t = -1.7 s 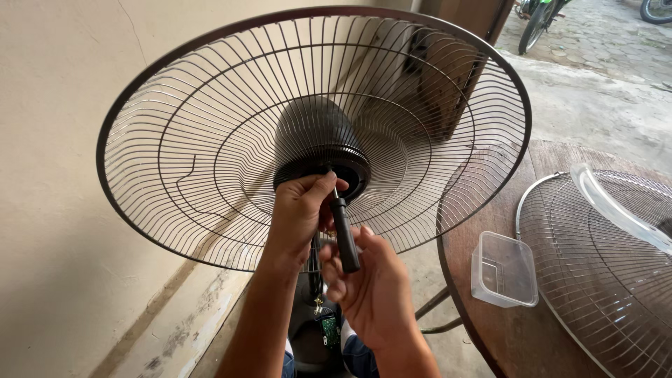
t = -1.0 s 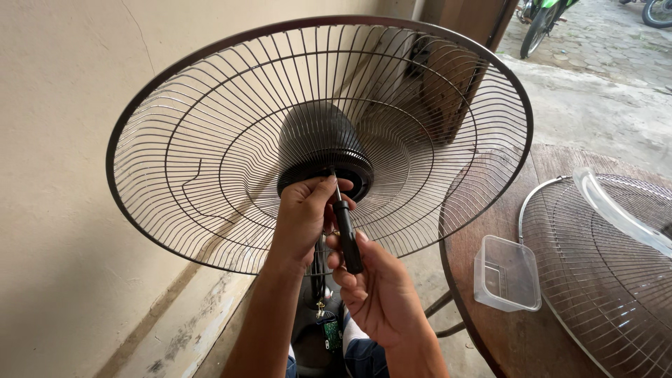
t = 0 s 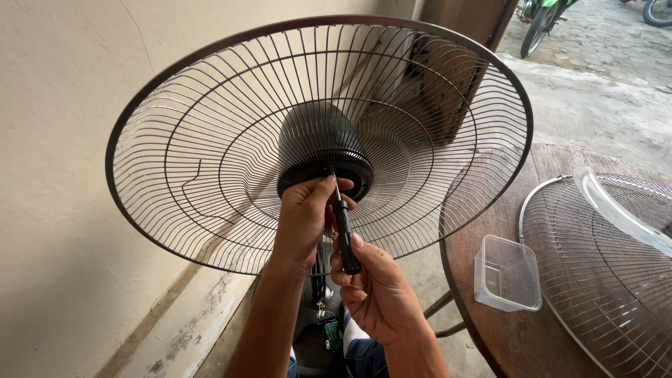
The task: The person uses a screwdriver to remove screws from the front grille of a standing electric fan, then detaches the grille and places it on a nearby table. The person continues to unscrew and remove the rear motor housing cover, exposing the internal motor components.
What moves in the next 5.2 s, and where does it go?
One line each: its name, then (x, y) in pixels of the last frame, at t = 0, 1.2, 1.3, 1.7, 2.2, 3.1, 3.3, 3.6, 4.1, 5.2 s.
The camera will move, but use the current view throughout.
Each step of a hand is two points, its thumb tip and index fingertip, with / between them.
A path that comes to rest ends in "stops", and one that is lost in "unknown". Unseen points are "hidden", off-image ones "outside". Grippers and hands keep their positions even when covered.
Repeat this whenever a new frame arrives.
left hand: (329, 177)/(349, 187) (328, 177)/(346, 187) (327, 177)/(347, 187) (327, 178)/(347, 186) (328, 179)/(346, 186) (326, 177)/(344, 185) (326, 177)/(344, 184) (325, 178)/(344, 185) (331, 180)/(346, 185) (323, 166)/(333, 179)
right hand: (363, 235)/(343, 245) (363, 241)/(334, 245) (364, 240)/(329, 243) (363, 242)/(335, 246) (363, 240)/(338, 246) (365, 241)/(335, 247) (367, 241)/(333, 247) (363, 244)/(341, 251) (366, 244)/(337, 252) (374, 238)/(347, 250)

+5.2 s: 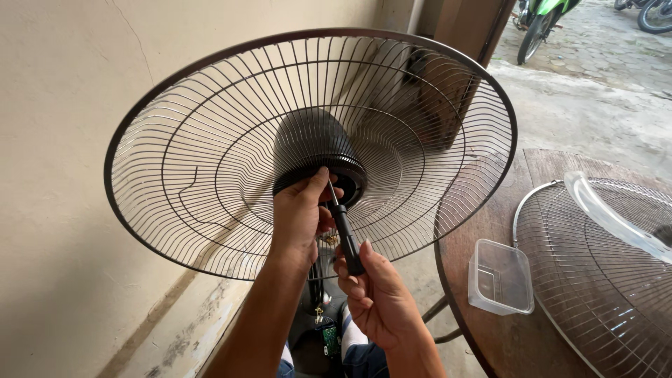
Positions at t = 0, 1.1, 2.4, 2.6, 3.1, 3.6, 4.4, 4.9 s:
right hand: (372, 243)/(345, 254) (360, 243)/(339, 244) (358, 250)/(340, 246) (360, 249)/(344, 245) (358, 248)/(336, 249) (363, 244)/(332, 241) (366, 245)/(334, 249) (364, 248)/(333, 248)

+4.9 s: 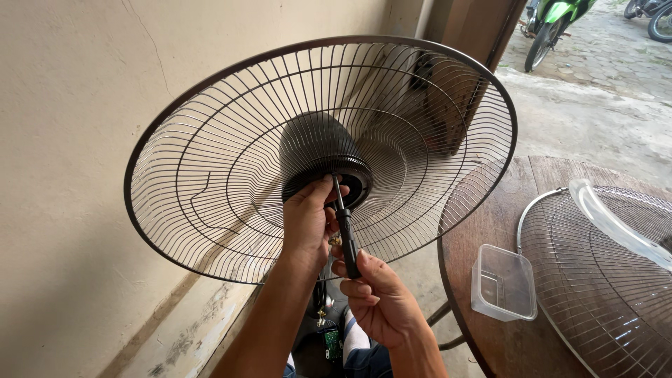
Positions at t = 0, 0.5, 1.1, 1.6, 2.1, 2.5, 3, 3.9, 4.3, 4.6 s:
black-handled screwdriver: (344, 230) (342, 228) (346, 229) (340, 230) (340, 228) (342, 227) (468, 183) (377, 221) (380, 235) (361, 250)
small metal screw: hidden hidden hidden hidden hidden hidden hidden hidden (341, 219) (343, 245)
left hand: (328, 179)/(336, 185) (329, 178)/(337, 184) (328, 179)/(336, 185) (325, 180)/(334, 186) (324, 178)/(332, 188) (329, 180)/(335, 182) (331, 183)/(333, 188) (329, 198)/(335, 205) (335, 220)/(339, 224) (336, 246)/(340, 242)
right hand: (368, 251)/(338, 250) (363, 251)/(339, 249) (371, 248)/(335, 249) (360, 254)/(338, 253) (353, 251)/(331, 248) (351, 253)/(336, 250) (423, 195)/(424, 189) (355, 225)/(352, 211) (359, 240)/(348, 236) (362, 260)/(344, 264)

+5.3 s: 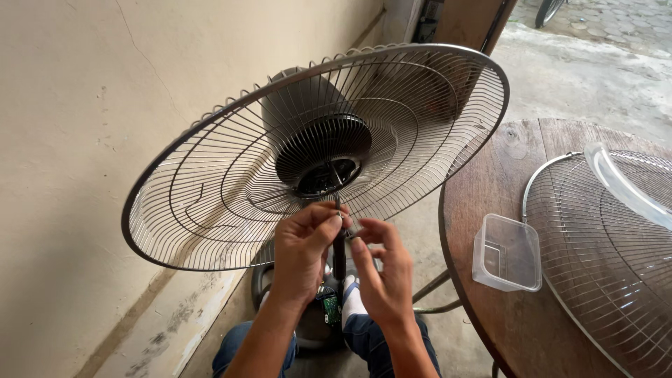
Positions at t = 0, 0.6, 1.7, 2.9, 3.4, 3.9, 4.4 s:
black-handled screwdriver: (339, 242) (411, 334) (453, 326) (350, 309) (417, 308) (531, 356) (551, 339)
small metal screw: (346, 229) (417, 276) (508, 273) stops
left hand: (335, 220)/(340, 219) (415, 294)/(425, 291) (442, 294)/(453, 299) (337, 292)/(349, 284) (409, 330)/(409, 296) outside/(525, 343) outside/(546, 347)
right hand: (356, 238)/(359, 221) (421, 298)/(426, 277) (522, 273)/(518, 262) (348, 324)/(347, 307) (419, 317)/(421, 300) (526, 371)/(536, 356) (546, 352)/(552, 347)

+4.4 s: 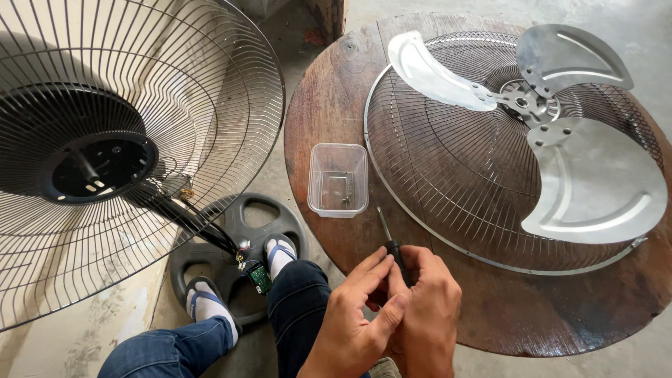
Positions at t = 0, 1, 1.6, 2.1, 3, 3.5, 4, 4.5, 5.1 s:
round wire rear fan grille: (100, 161) (100, 161) (100, 161) (118, 154) (29, 166) (105, 302) (174, 362) (190, 332) (368, 177)
left hand: (402, 298)/(390, 259) (307, 311)/(297, 271) outside outside outside outside outside outside (144, 314)/(130, 276)
right hand: (394, 263)/(404, 255) (313, 273)/(326, 256) (267, 88)/(310, 23) (303, 63)/(301, 61) (311, 25)/(309, 30) (367, 89)/(328, 107) (412, 260)/(386, 215) (443, 263)/(412, 188) (632, 92)/(609, 55)

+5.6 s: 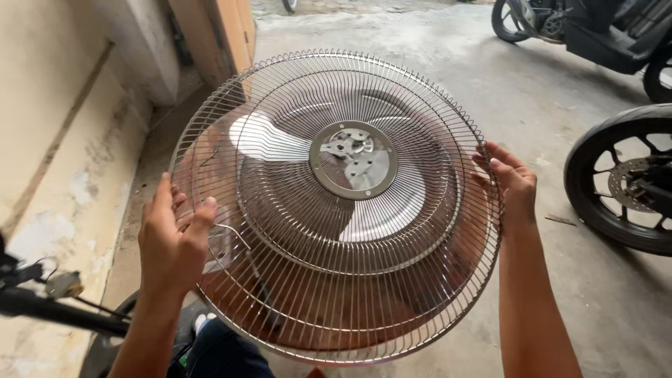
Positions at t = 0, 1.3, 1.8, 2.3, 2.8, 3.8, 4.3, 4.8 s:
round wire rear fan grille: (344, 178) (347, 158) (356, 152) (349, 157) stops
black-handled screwdriver: hidden (253, 300) (253, 300) (253, 300) (253, 300) (253, 300) (253, 300) (278, 290)
left hand: (209, 203)/(165, 175) (241, 137)/(205, 119) (269, 157)/(230, 128) (318, 210)/(276, 169) (264, 298)/(227, 260) outside outside/(168, 370) outside/(200, 357)
right hand: (496, 161)/(486, 145) (470, 154)/(477, 143) (444, 159)/(454, 142) (396, 197)/(416, 170) (288, 259)/(301, 216) outside/(91, 348) (238, 321)/(250, 300) (284, 311)/(301, 304)

